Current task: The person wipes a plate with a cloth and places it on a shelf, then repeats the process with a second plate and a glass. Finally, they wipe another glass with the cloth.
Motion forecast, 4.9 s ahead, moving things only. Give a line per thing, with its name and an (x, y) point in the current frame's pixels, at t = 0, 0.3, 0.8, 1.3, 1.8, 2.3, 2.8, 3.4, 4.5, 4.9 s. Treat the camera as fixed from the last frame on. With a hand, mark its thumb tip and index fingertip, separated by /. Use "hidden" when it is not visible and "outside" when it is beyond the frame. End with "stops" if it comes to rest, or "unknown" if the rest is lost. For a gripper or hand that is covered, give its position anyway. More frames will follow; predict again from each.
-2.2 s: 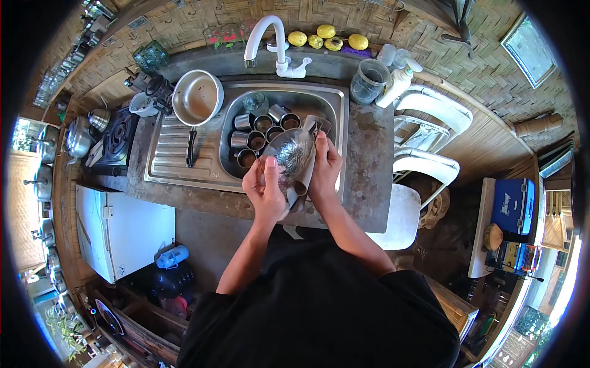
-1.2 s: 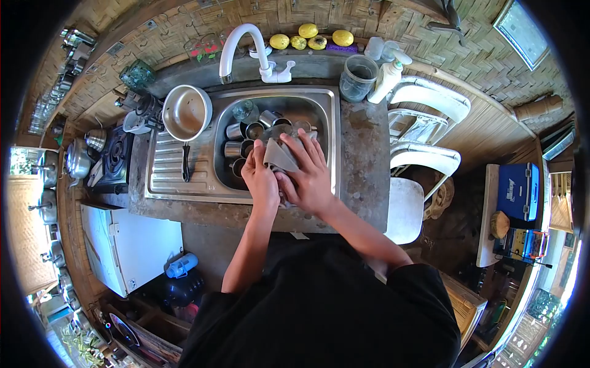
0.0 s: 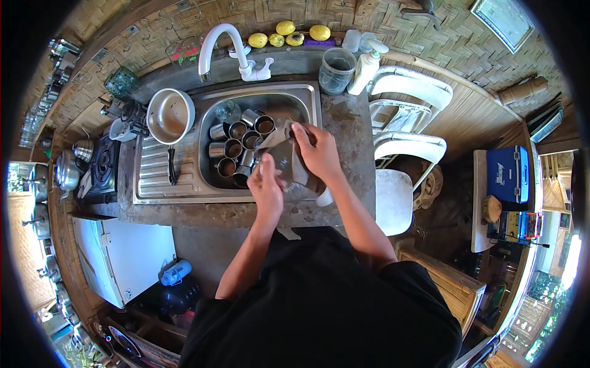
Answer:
clear glass plate: (289, 166) (283, 151) (300, 148) outside outside outside outside outside hidden hidden
grey-brown cloth: (288, 156) (308, 173) (342, 172) stops
clear glass mug: hidden hidden hidden hidden hidden hidden hidden hidden (241, 155) (247, 143)
left hand: (265, 155)/(276, 176) (248, 139)/(263, 153) (266, 135)/(275, 156) (227, 21)/outside outside outside outside (256, 110)/(257, 103) (238, 165)/(225, 148) (253, 167)/(229, 148)
right hand: (296, 127)/(297, 136) (316, 149)/(314, 152) (333, 149)/(329, 137) (332, 24)/(315, 11) outside outside outside (297, 101)/(291, 90) (260, 157)/(255, 158) (266, 149)/(260, 148)

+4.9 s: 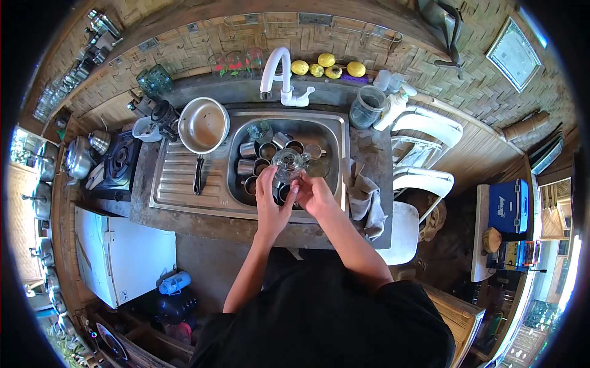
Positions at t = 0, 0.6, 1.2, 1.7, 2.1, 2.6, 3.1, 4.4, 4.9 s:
grey-brown cloth: (366, 201) (366, 201) (370, 187) (371, 202) (359, 202) (331, 201) (330, 237) (336, 198) (333, 197)
clear glass mug: (289, 165) (292, 190) (309, 188) (299, 191) (302, 193) (315, 192) (328, 200) (337, 191) (332, 189)
left hand: (294, 188)/(275, 167) (307, 194)/(290, 178) (324, 191)/(309, 175) (312, 191)/(299, 178) (312, 192)/(300, 181) (312, 184)/(305, 184) (329, 191)/(322, 184) (344, 179)/(339, 172) (336, 179)/(334, 171)
right hand: (303, 172)/(298, 170) (342, 190)/(356, 172) (390, 180)/(377, 180) (391, 181)/(362, 184) (374, 191)/(362, 191) (326, 219)/(321, 202) (333, 224)/(325, 211) (332, 220)/(334, 216) (328, 221)/(326, 214)

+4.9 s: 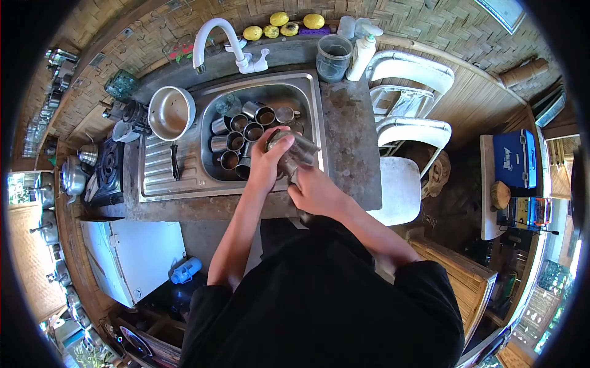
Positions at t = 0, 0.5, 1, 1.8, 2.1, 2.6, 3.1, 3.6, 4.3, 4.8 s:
grey-brown cloth: (298, 158) (308, 181) (250, 162) (258, 161) (242, 158) (227, 197) (233, 191) (240, 144) (222, 155) (208, 138)
clear glass mug: (289, 150) (280, 151) (238, 160) (223, 159) (221, 160) (213, 159) (228, 151) (225, 151) (218, 139) (211, 140)
left hand: (290, 137)/(290, 130) (260, 137)/(274, 129) (229, 139)/(238, 145) (209, 141)/(224, 146) (210, 143)/(225, 146) (212, 154)/(217, 140) (214, 152)/(217, 166) (210, 140)/(218, 159) (212, 148)/(217, 153) (211, 148)/(216, 153)
right hand: (294, 186)/(291, 179) (297, 155)/(286, 152) (253, 188)/(250, 179) (256, 174)/(253, 161) (242, 190)/(235, 175) (227, 181)/(221, 168) (244, 157)/(235, 158) (232, 157)/(236, 150) (223, 139)/(219, 120) (219, 129)/(221, 120)

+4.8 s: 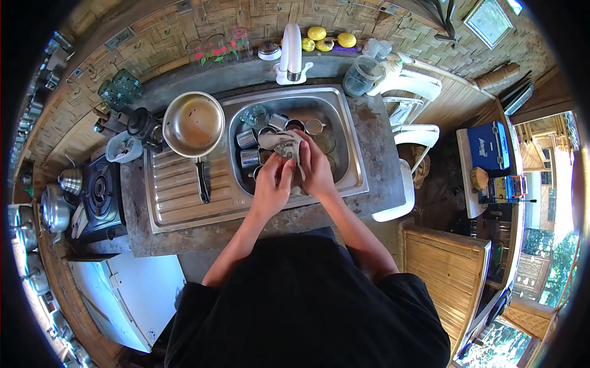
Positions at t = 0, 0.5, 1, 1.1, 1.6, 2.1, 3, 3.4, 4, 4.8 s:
grey-brown cloth: (286, 152) (293, 157) (316, 191) (320, 195) (282, 155) (321, 150) (301, 182) (306, 189) (298, 147) (285, 148)
clear glass mug: (289, 154) (287, 157) (299, 180) (299, 182) (280, 171) (289, 153) (301, 156) (293, 157) (289, 162) (271, 164)
left hand: (291, 162)/(290, 168) (271, 151)/(276, 164) (298, 175)/(294, 174) (295, 174)/(292, 174) (260, 149)/(274, 159) (270, 150)/(278, 163) (281, 147)/(284, 162) (271, 146)/(276, 160) (282, 162)/(281, 157) (256, 151)/(258, 158)
right hand: (306, 143)/(297, 133) (309, 146)/(302, 136) (295, 158)/(285, 160) (295, 156)/(284, 160) (295, 161)/(294, 154) (347, 150)/(335, 138) (325, 133)/(294, 137) (323, 141)/(300, 146) (317, 152)/(298, 144) (289, 163)/(276, 146)

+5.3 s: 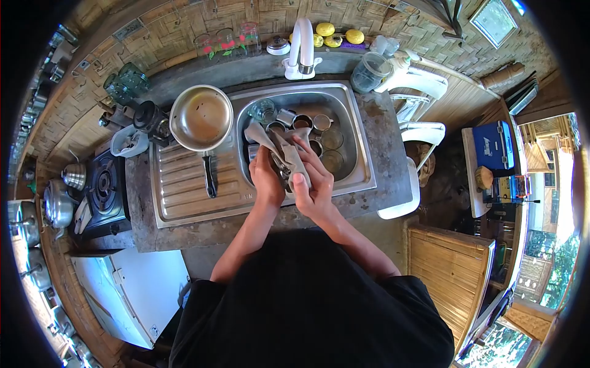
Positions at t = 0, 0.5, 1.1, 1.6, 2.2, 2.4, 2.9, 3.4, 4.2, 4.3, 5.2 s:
grey-brown cloth: (281, 152) (286, 155) (307, 152) (311, 157) (294, 177) (295, 190) (294, 158) (301, 185) (361, 194) (372, 193) (399, 159)
clear glass mug: (282, 167) (299, 171) (300, 168) (288, 169) (290, 173) (292, 178) (279, 166) (302, 151) (377, 159) (389, 155) (399, 159)
left hand: (263, 145)/(280, 142) (278, 146)/(282, 168) (295, 155)/(291, 165) (267, 141)/(284, 143) (278, 156)/(276, 166) (279, 160)/(278, 168) (260, 141)/(267, 151) (308, 157)/(293, 167) (385, 177)/(372, 177) (398, 171)/(384, 172) (403, 141)/(391, 153)
right hand: (294, 173)/(287, 159) (308, 141)/(289, 143) (324, 143)/(306, 159) (333, 150)/(307, 152) (298, 149)/(285, 160) (285, 161)/(281, 166) (295, 165)/(298, 148) (321, 147)/(299, 147) (379, 157)/(367, 158) (392, 155)/(379, 157) (418, 141)/(404, 142)

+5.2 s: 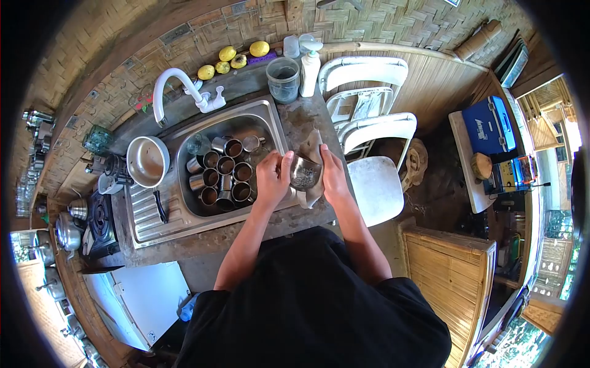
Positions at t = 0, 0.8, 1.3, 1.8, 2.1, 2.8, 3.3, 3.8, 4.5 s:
clear glass mug: (303, 172) (247, 163) (160, 196) (42, 159) (40, 120) (51, 112) stops
left hand: (291, 153)/(280, 170) (227, 173)/(237, 183) (155, 217)/(147, 215) (46, 179)/(42, 179) (37, 138)/(37, 141) (43, 141)/(42, 141) (50, 140)/(50, 136) (145, 210)/(144, 205) (219, 210)/(220, 207)
right hand: (324, 146)/(309, 151) (241, 181)/(255, 154) (167, 214)/(157, 179) (48, 170)/(33, 153) (45, 130)/(39, 105) (53, 120)/(49, 111) (54, 124)/(54, 124) (153, 208)/(150, 202) (260, 191)/(259, 190)

